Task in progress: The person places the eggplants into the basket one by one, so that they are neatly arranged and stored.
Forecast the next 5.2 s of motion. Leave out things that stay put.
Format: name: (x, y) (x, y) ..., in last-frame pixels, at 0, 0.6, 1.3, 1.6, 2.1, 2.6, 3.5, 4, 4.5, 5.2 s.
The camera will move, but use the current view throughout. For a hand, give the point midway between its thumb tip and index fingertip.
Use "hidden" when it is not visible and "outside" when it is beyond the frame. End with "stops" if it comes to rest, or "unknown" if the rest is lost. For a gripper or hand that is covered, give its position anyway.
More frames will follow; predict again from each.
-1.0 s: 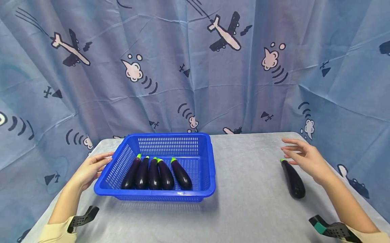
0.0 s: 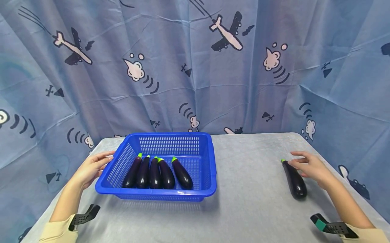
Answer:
dark purple eggplant: (295, 180) (293, 180) (291, 179) (290, 176) (287, 173) (283, 171) (277, 167) (274, 165) (263, 159) (245, 151)
right hand: (297, 156) (295, 166) (293, 166) (292, 163) (290, 160) (286, 159) (281, 155) (277, 152) (266, 146) (248, 138)

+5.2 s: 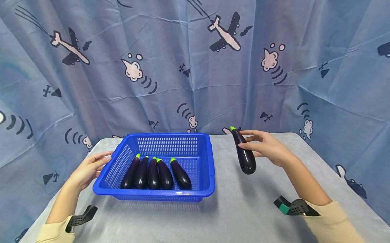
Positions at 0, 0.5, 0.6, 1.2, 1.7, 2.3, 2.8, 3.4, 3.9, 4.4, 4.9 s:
dark purple eggplant: (244, 151) (233, 148) (231, 148) (216, 146) (208, 145) (194, 147) (185, 149) (182, 154) (184, 159) (188, 165) (189, 168)
right hand: (246, 138) (235, 136) (233, 136) (218, 134) (210, 133) (197, 135) (187, 138) (184, 144) (185, 150) (189, 155) (190, 159)

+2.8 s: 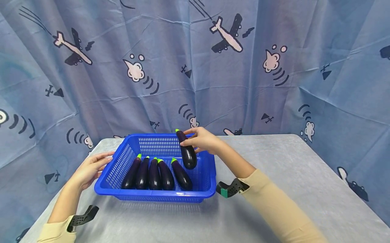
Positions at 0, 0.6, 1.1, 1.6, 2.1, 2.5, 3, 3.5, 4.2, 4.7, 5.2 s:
dark purple eggplant: (186, 150) (184, 155) (185, 160) (189, 165) (190, 169) (189, 171) stops
right hand: (189, 139) (186, 145) (186, 150) (190, 156) (191, 160) (190, 162) (191, 163) (190, 162) (184, 157) (184, 157) (189, 156)

